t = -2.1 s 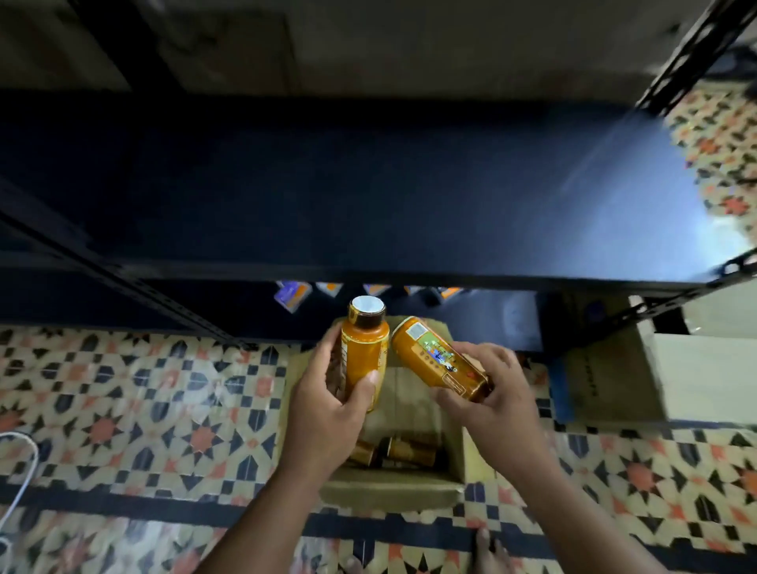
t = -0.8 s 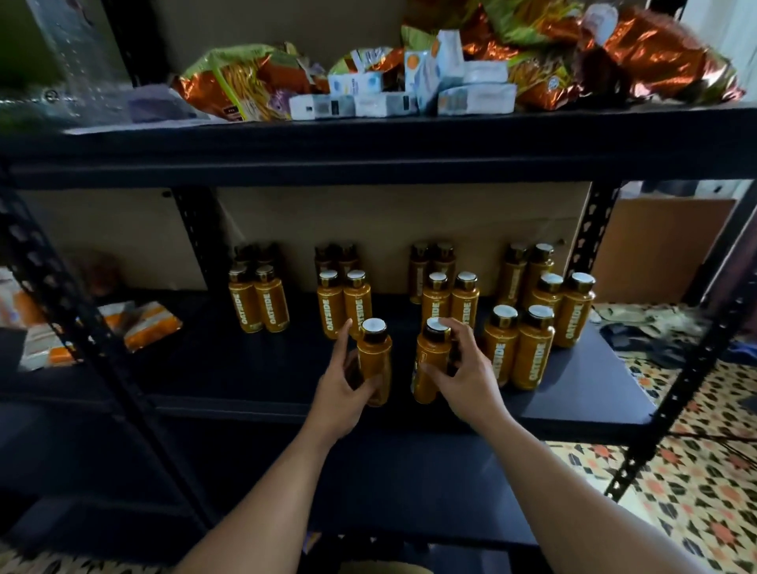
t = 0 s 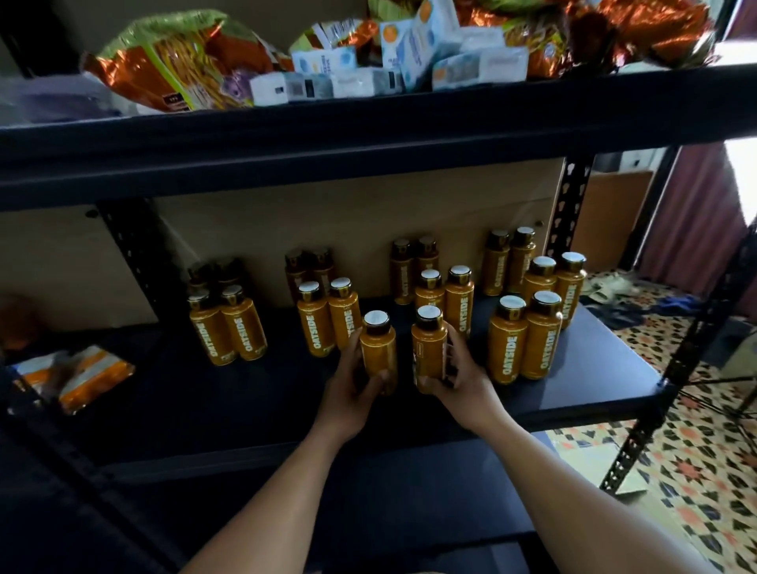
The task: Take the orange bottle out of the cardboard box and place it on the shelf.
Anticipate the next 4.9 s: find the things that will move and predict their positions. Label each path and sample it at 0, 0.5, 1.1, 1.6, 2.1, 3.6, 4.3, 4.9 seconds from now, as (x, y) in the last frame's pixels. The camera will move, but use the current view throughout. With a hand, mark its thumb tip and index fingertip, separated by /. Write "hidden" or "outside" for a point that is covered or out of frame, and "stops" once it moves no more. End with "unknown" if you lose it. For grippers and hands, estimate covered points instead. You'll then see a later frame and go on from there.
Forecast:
left hand: (388, 370)/(362, 325) (387, 380)/(354, 328) (391, 386)/(358, 329) (394, 387)/(358, 327) (396, 384)/(360, 325) (399, 386)/(359, 324) (387, 429)/(367, 395) outside
right hand: (421, 379)/(444, 317) (418, 384)/(446, 325) (414, 382)/(448, 324) (415, 386)/(444, 322) (413, 384)/(446, 320) (411, 384)/(446, 321) (435, 434)/(447, 401) outside

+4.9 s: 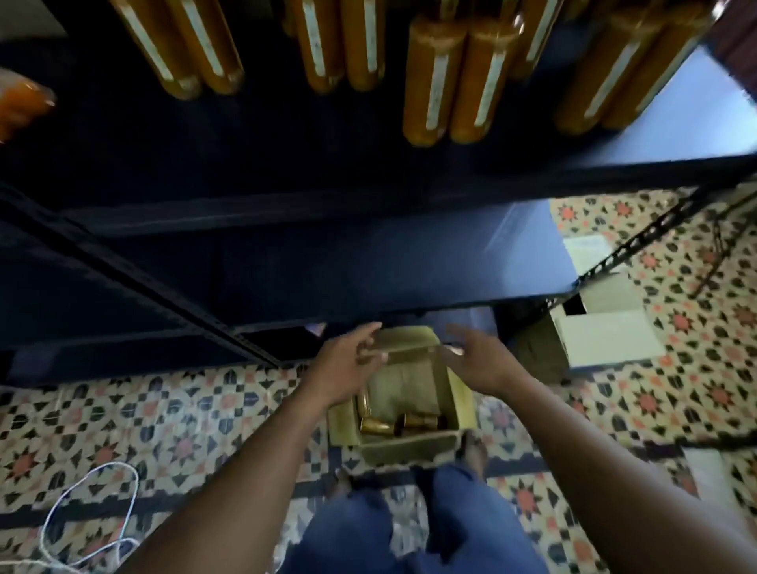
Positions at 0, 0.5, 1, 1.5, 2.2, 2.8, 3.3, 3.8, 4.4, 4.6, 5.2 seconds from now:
orange Oatside bottle: (363, 402) (363, 402) (366, 387) (372, 384) (376, 380) (385, 375) (407, 350) (313, 211) (209, 89) (225, 74) (228, 65)
orange Oatside bottle: (421, 421) (421, 421) (412, 419) (406, 405) (395, 404) (413, 378) (470, 352) (467, 210) (297, 83) (296, 68) (315, 66)
left hand: (386, 355)/(380, 323) (382, 437)/(376, 416) (381, 394)/(362, 375) (380, 394)/(361, 369) (383, 391)/(360, 366) (393, 386)/(371, 355) (427, 367)/(388, 313) (358, 248)/(236, 82) (255, 132)/outside (260, 121)/outside (260, 105)/outside
right hand: (429, 346)/(437, 328) (412, 435)/(411, 428) (413, 420)/(411, 406) (406, 412)/(408, 400) (397, 411)/(399, 401) (415, 379)/(426, 362) (470, 354)/(485, 317) (444, 208)/(486, 98) (287, 82)/outside (285, 101)/outside (306, 120)/(345, 15)

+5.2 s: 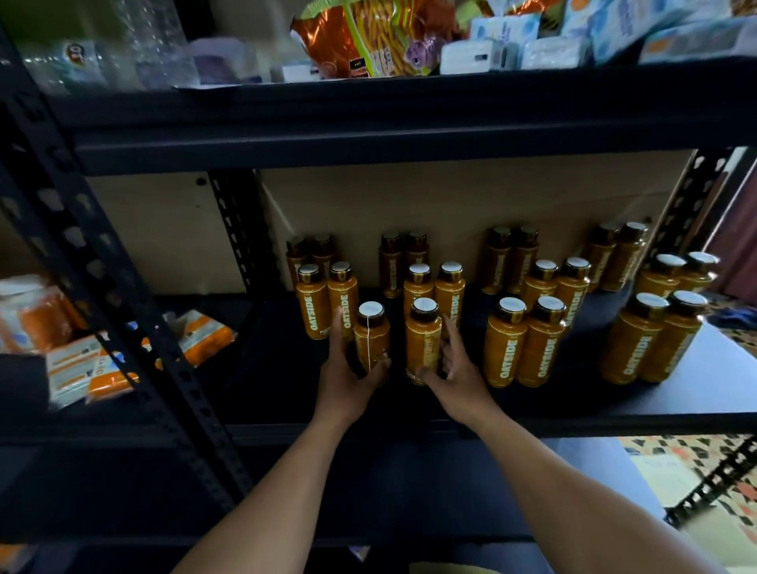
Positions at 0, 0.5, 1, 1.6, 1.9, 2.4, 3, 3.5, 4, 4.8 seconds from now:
left hand: (386, 363)/(337, 307) (394, 368)/(342, 305) (396, 372)/(349, 310) (389, 370)/(348, 309) (392, 371)/(337, 307) (391, 371)/(339, 310) (382, 376)/(341, 312) (382, 376)/(342, 314) (396, 378)/(352, 311) (386, 375)/(352, 310)
right hand: (413, 370)/(443, 312) (411, 368)/(437, 314) (405, 366)/(445, 310) (404, 372)/(446, 311) (413, 379)/(445, 317) (399, 373)/(439, 315) (403, 374)/(441, 316) (406, 374)/(442, 318) (407, 374)/(441, 310) (399, 374)/(429, 307)

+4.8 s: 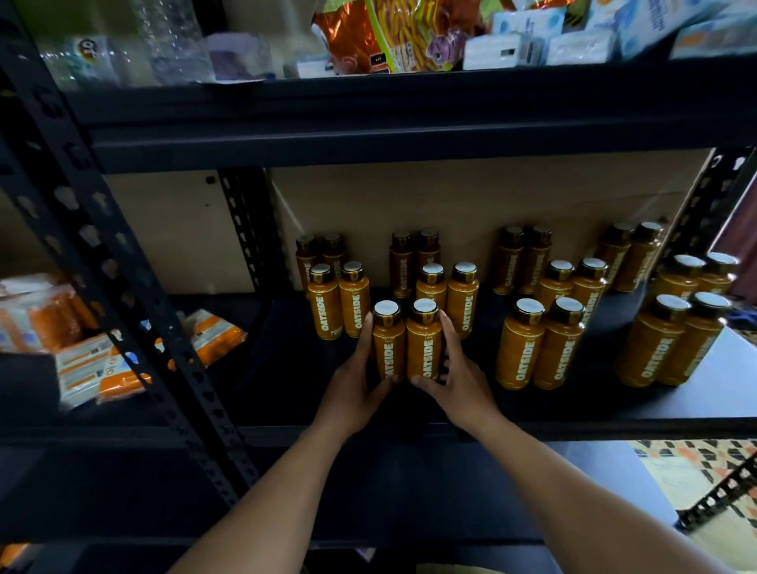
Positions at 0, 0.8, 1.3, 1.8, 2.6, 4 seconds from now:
left hand: (400, 377)/(367, 310) (392, 378)/(360, 315) (391, 378)/(358, 314) (390, 380)/(357, 315) (382, 397)/(339, 334) outside
right hand: (413, 375)/(444, 308) (406, 377)/(440, 311) (407, 380)/(440, 312) (407, 381)/(438, 312) (431, 417)/(449, 370) outside

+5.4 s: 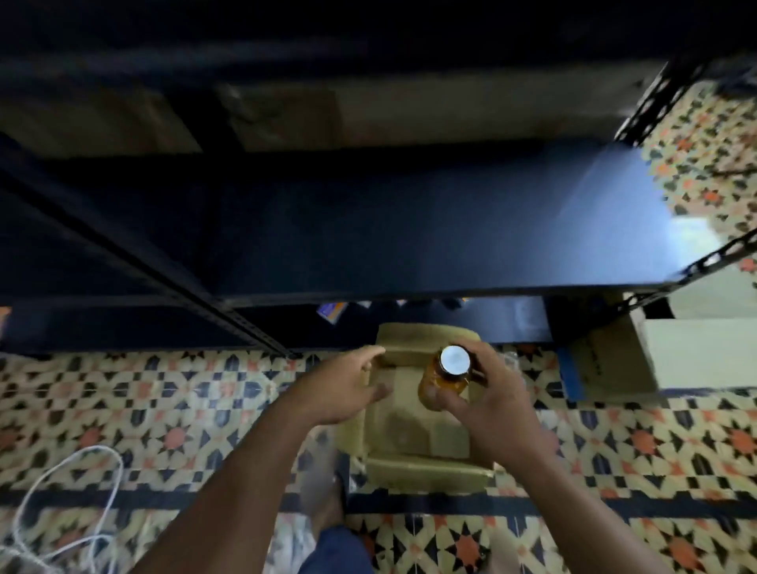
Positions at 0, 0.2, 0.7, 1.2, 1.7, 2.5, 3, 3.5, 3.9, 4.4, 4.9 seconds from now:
orange Oatside bottle: (446, 378) (455, 348) hidden outside outside outside outside outside outside outside outside
left hand: (393, 384)/(384, 341) (322, 353)/(313, 280) outside outside outside outside outside outside outside outside outside
right hand: (432, 400)/(446, 349) (420, 385)/(450, 276) unknown

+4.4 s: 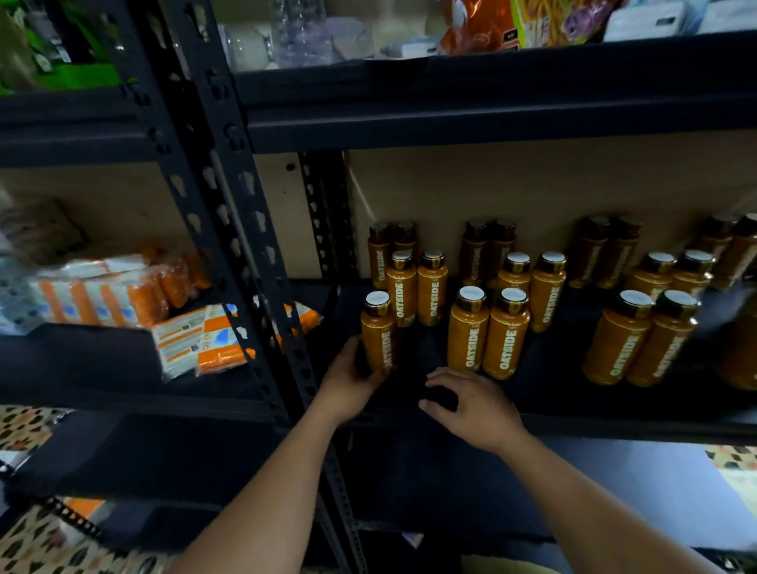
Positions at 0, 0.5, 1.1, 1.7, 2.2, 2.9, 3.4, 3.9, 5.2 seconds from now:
orange Oatside bottle: (401, 288) (401, 288) (401, 288) (401, 288) (401, 288) (401, 288) (401, 288) (400, 291) (379, 288)
orange Oatside bottle: (432, 288) (432, 288) (432, 288) (432, 288) (432, 288) (432, 288) (432, 288) (431, 288) (407, 294)
left hand: (392, 368)/(376, 337) (393, 365)/(374, 332) (387, 367)/(368, 333) (388, 368)/(369, 334) (390, 368)/(369, 334) (390, 367)/(355, 315) (395, 371)/(339, 313) (406, 248)/(404, 222) (388, 276)/(390, 266)
right hand: (421, 401)/(423, 382) (420, 403)/(425, 382) (420, 404)/(424, 384) (421, 404)/(425, 382) (420, 405)/(425, 384) (420, 405)/(425, 383) (420, 405)/(422, 382) (420, 261)/(414, 233) (408, 272)/(402, 250)

